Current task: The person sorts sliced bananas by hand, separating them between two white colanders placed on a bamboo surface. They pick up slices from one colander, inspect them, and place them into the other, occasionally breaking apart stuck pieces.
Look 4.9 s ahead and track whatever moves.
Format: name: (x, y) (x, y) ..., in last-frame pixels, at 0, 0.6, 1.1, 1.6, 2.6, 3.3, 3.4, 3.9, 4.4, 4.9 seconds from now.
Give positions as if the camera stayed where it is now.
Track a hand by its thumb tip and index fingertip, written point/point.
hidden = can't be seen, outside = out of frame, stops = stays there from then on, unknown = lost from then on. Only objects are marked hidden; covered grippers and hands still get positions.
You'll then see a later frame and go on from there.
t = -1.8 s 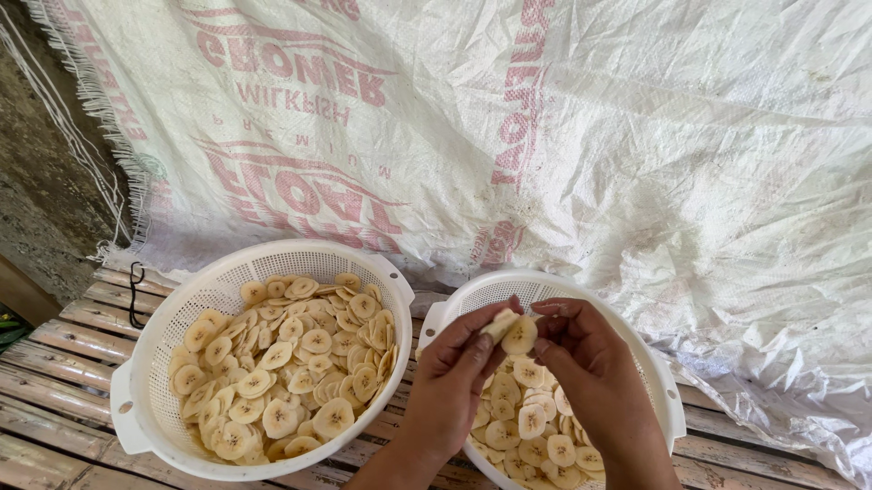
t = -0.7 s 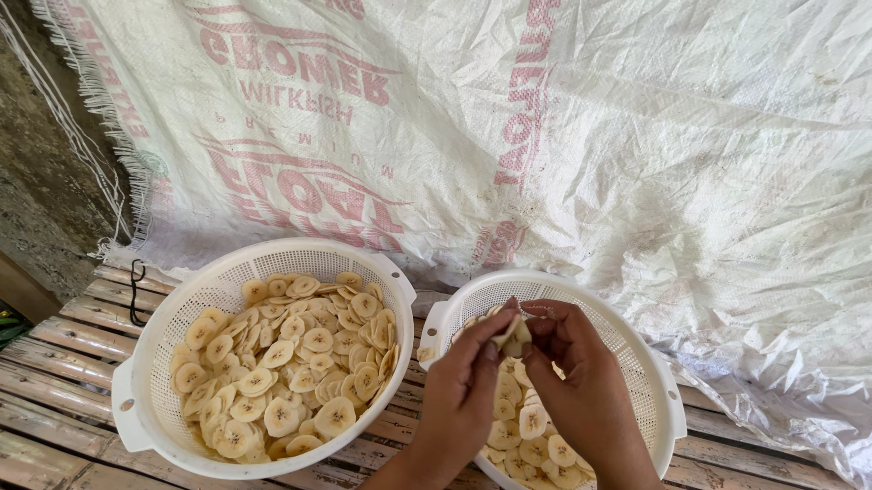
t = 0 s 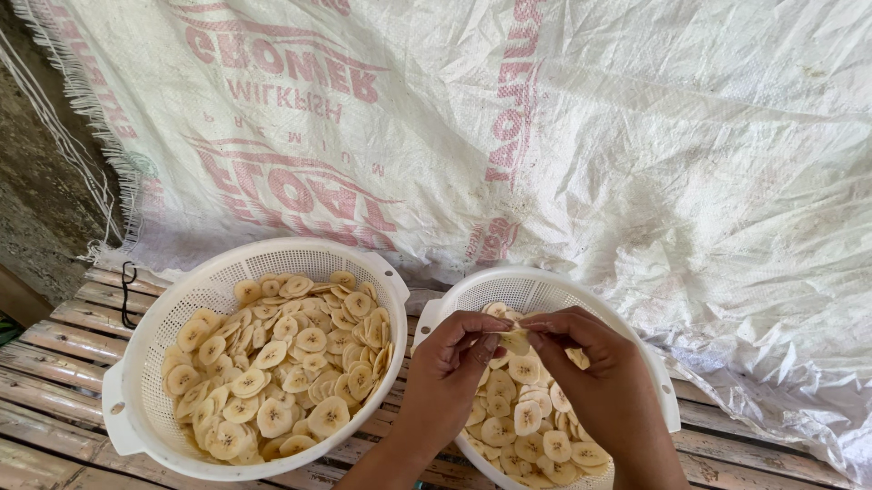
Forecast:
small stack of banana slices: hidden hidden hidden hidden (532, 325) (533, 309) (530, 307) (529, 311) stops
left hand: (493, 340)/(500, 329) (500, 342)/(509, 325) (318, 320)/(319, 291) (246, 416)/(278, 372) (519, 333)/(543, 300) (522, 313)/(530, 281) (524, 312)/(535, 279) (516, 325)/(535, 285) (524, 341)/(544, 290) (515, 323)/(533, 276)
right hand: (535, 342)/(526, 324) (534, 346)/(528, 322) (591, 320)/(579, 306) (584, 322)/(574, 309) (546, 352)/(539, 319) (573, 322)/(565, 300) (544, 347)/(544, 310) (576, 326)/(569, 301) (539, 348)/(538, 314) (558, 334)/(551, 315)

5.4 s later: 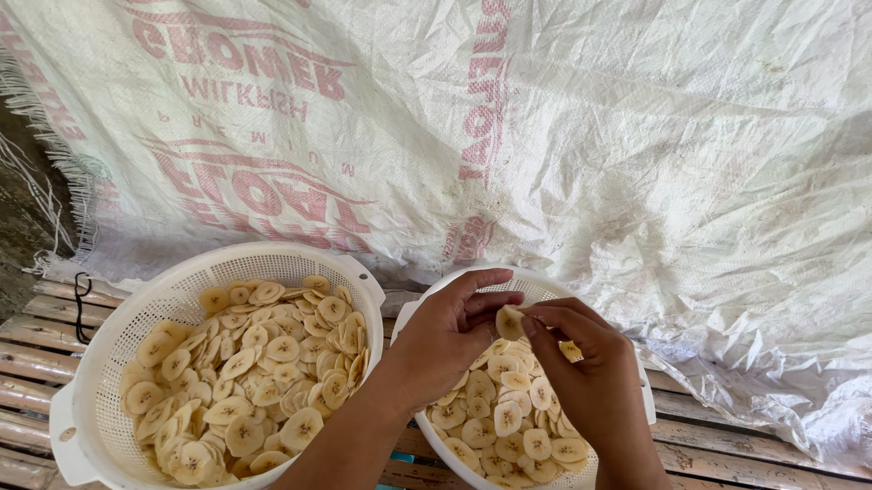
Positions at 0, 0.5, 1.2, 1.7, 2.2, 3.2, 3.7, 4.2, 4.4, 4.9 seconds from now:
small stack of banana slices: hidden hidden hidden (231, 350) (231, 346) (477, 297) (489, 297) (486, 287) (486, 286) (491, 298)
left hand: (506, 326)/(510, 281) (491, 317)/(495, 264) (257, 352)/(268, 317) (238, 364)/(235, 350) (238, 368)/(237, 331) (488, 329)/(483, 275) (494, 321)/(497, 285) (488, 305)/(486, 271) (484, 299)/(483, 270) (483, 290)/(489, 279)
right hand: (530, 326)/(523, 311) (585, 301)/(585, 286) (554, 311)/(547, 295) (551, 316)/(543, 298) (547, 318)/(539, 303) (512, 331)/(503, 309) (539, 316)/(531, 306) (540, 324)/(537, 287) (517, 326)/(519, 293) (531, 325)/(531, 297)

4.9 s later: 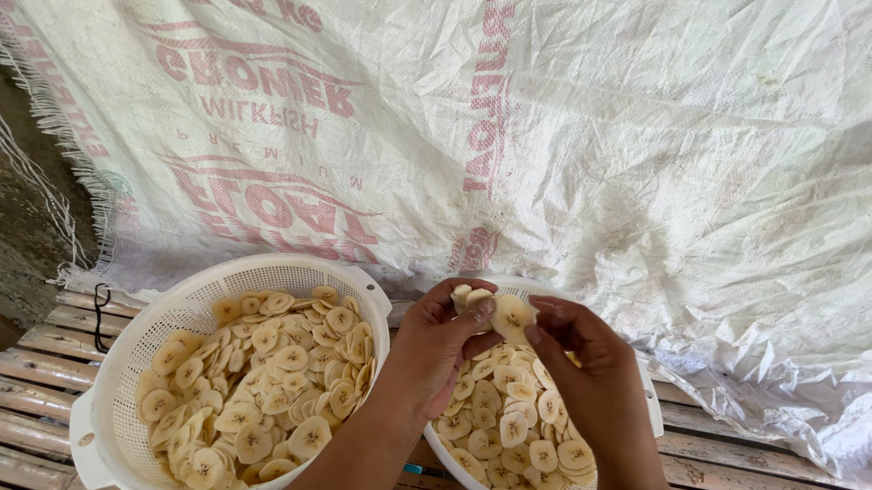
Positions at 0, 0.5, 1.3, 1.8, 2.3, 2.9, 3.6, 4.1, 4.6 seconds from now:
small stack of banana slices: (493, 309) (480, 308) (502, 323) (509, 337) (505, 320) hidden hidden hidden hidden
small stack of banana slices: hidden hidden hidden hidden hidden hidden hidden (295, 317) (485, 314)
left hand: (485, 301)/(491, 289) (493, 308)/(492, 300) (491, 310)/(517, 302) (510, 318)/(513, 324) (488, 320)/(509, 305) (316, 297)/(329, 279) (258, 402)/(311, 369) (280, 339)/(302, 314) (481, 323)/(492, 291)
right hand: (534, 337)/(533, 308) (588, 318)/(586, 303) (512, 347)/(509, 312) (574, 318)/(572, 297) (559, 323)/(557, 310) (584, 313)/(576, 296) (579, 314)/(571, 301) (568, 318)/(560, 303) (505, 341)/(507, 308)

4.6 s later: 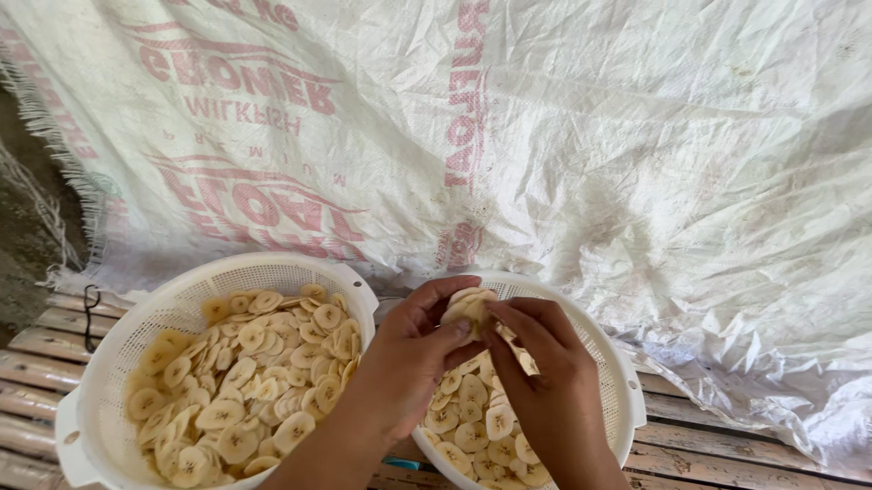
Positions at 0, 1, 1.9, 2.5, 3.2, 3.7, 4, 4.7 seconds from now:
small stack of banana slices: (469, 310) (491, 308) (513, 309) (508, 308) (498, 297) (507, 304) (487, 289) (507, 308)
left hand: (465, 320)/(477, 287) (480, 295)/(497, 288) (483, 306)/(504, 284) (488, 310)/(507, 290) (480, 299)/(493, 278) (493, 311)/(509, 286) (466, 292)/(482, 271) (483, 306)/(496, 297)
right hand: (488, 337)/(490, 304) (550, 308)/(542, 292) (547, 316)/(540, 300) (510, 328)/(516, 299) (579, 305)/(572, 290) (557, 316)/(548, 293) (542, 323)/(535, 300) (550, 323)/(546, 298)

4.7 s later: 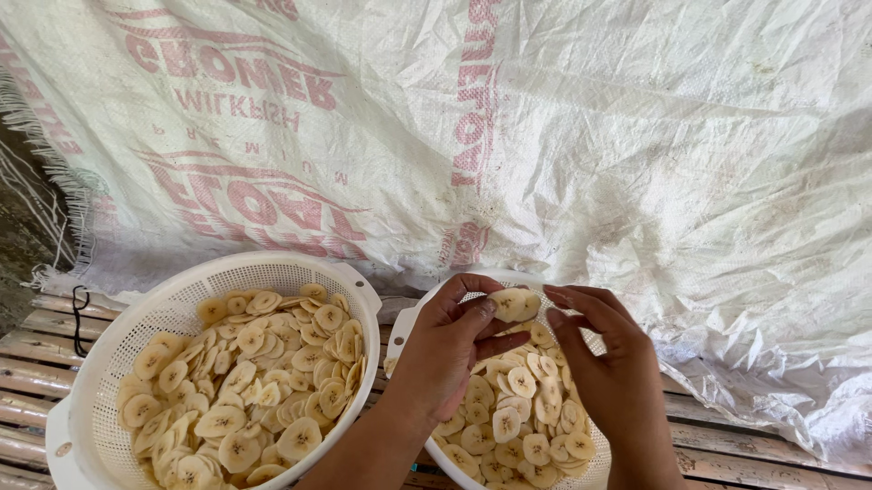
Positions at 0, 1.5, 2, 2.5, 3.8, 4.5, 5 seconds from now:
small stack of banana slices: hidden (265, 337) (246, 318) (475, 304) (502, 295) (512, 318) (503, 313)
left hand: (488, 303)/(501, 294) (270, 349)/(256, 328) (266, 326)/(256, 319) (460, 296)/(485, 297) (497, 326)/(509, 278) (507, 317)/(524, 301) (495, 309)/(506, 303)
right hand: (555, 320)/(551, 295) (562, 309)/(551, 292) (559, 309)/(548, 292) (482, 340)/(483, 305) (569, 307)/(560, 302) (520, 328)/(523, 289) (533, 319)/(531, 290)

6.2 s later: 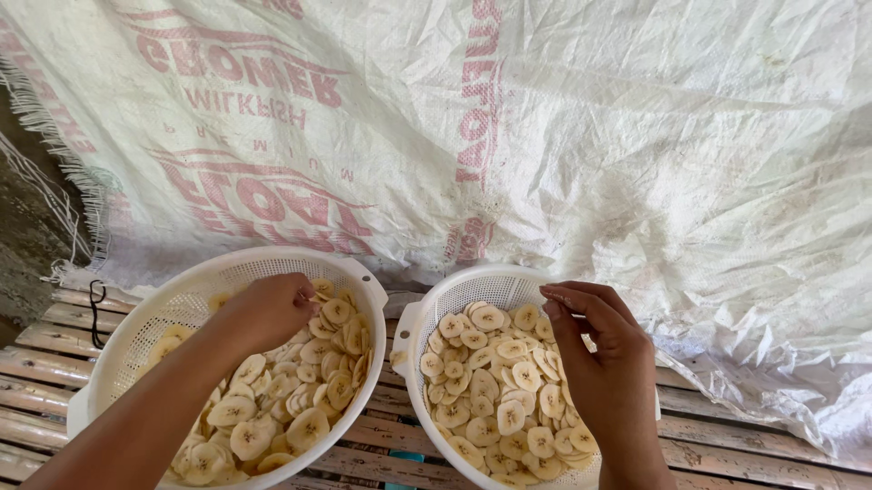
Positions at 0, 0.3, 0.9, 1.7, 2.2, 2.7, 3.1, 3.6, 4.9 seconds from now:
handful of banana slices: hidden hidden hidden (458, 305) (504, 312) (521, 346) (494, 316) (509, 318) (476, 287)
left hand: (315, 305)/(307, 296) (336, 295)/(320, 293) (347, 296)/(311, 264) (443, 297)/(443, 276) (492, 301)/(504, 288) (517, 329)/(529, 312) (481, 288)/(496, 281) (504, 303)/(507, 288) (474, 285)/(472, 267)
right hand: (554, 308)/(548, 290) (555, 310)/(547, 291) (543, 315)/(535, 297) (483, 338)/(481, 310) (603, 298)/(596, 271) (602, 295)/(590, 284) (517, 334)/(513, 303) (555, 309)/(549, 290) (546, 309)/(540, 289)

